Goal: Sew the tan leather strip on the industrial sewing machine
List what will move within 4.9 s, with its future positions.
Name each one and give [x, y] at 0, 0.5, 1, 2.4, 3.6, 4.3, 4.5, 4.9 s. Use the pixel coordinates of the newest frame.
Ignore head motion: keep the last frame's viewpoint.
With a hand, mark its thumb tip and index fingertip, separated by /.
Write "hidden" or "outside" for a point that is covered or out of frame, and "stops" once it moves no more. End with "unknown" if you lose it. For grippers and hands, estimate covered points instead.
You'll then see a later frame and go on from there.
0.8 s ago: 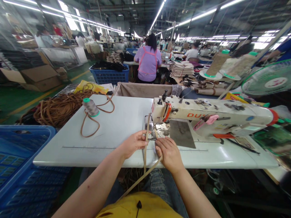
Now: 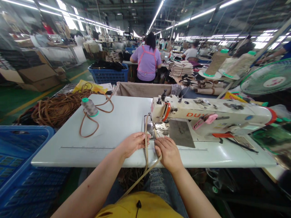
left hand: [149, 134]/[151, 137] [153, 155]/[155, 151] [152, 141]/[153, 140] [152, 142]/[152, 138] [151, 138]/[151, 136] [151, 140]/[151, 136] [151, 139]/[151, 136] [152, 143]/[152, 141]

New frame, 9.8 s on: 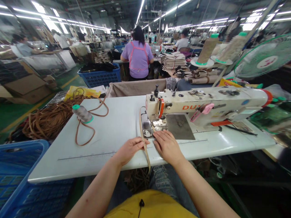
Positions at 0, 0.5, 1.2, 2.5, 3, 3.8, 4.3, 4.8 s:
tan leather strip: [145, 146] [145, 146] [145, 145] [140, 143] [135, 146] [143, 140] [157, 149] [159, 149]
left hand: [146, 142]/[149, 144] [149, 154]/[151, 151] [146, 149]/[150, 141] [145, 117]/[144, 115] [140, 118]/[141, 120] [143, 147]/[143, 148] [155, 153]/[157, 155] [150, 136]/[157, 130]
right hand: [155, 141]/[152, 134] [151, 135]/[150, 128] [154, 135]/[154, 130] [261, 102]/[270, 100] unknown

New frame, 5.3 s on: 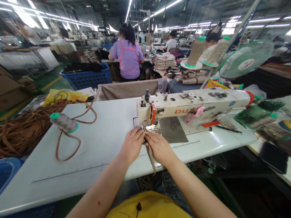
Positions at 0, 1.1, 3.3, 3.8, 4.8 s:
left hand: [142, 139]/[146, 133] [142, 139]/[146, 134] [85, 211]/[87, 211] [116, 209]/[124, 199] [150, 145]/[151, 140]
right hand: [146, 143]/[144, 135] [149, 150]/[145, 143] stops

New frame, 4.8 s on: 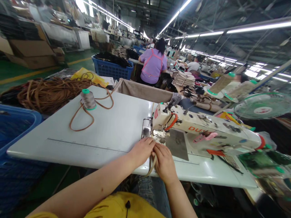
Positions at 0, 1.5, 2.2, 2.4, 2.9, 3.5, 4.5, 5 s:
gray-brown fabric piece: [177, 145] [178, 145] [191, 168] [188, 164] [175, 159] [174, 156] [180, 171] [180, 171]
right hand: [153, 153]/[151, 145] [181, 151]/[185, 148] [207, 163]/[203, 153] [200, 159]/[198, 153] [181, 159]/[180, 152] [175, 162]/[172, 151] [168, 135]/[163, 134] [168, 133]/[164, 133]

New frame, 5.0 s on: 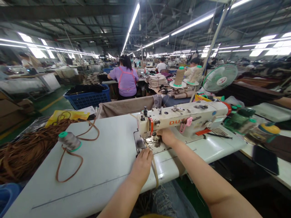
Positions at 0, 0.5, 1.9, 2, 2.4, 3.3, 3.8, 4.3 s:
gray-brown fabric piece: [179, 164] [179, 164] [170, 156] [171, 156] [163, 151] [176, 147] [175, 148] [177, 149]
right hand: [159, 135]/[156, 136] [154, 136]/[152, 137] [171, 145]/[167, 138] [172, 145]/[168, 138] [163, 148]/[158, 144] [176, 138]/[174, 133] [170, 137]/[171, 131] [175, 137]/[178, 129]

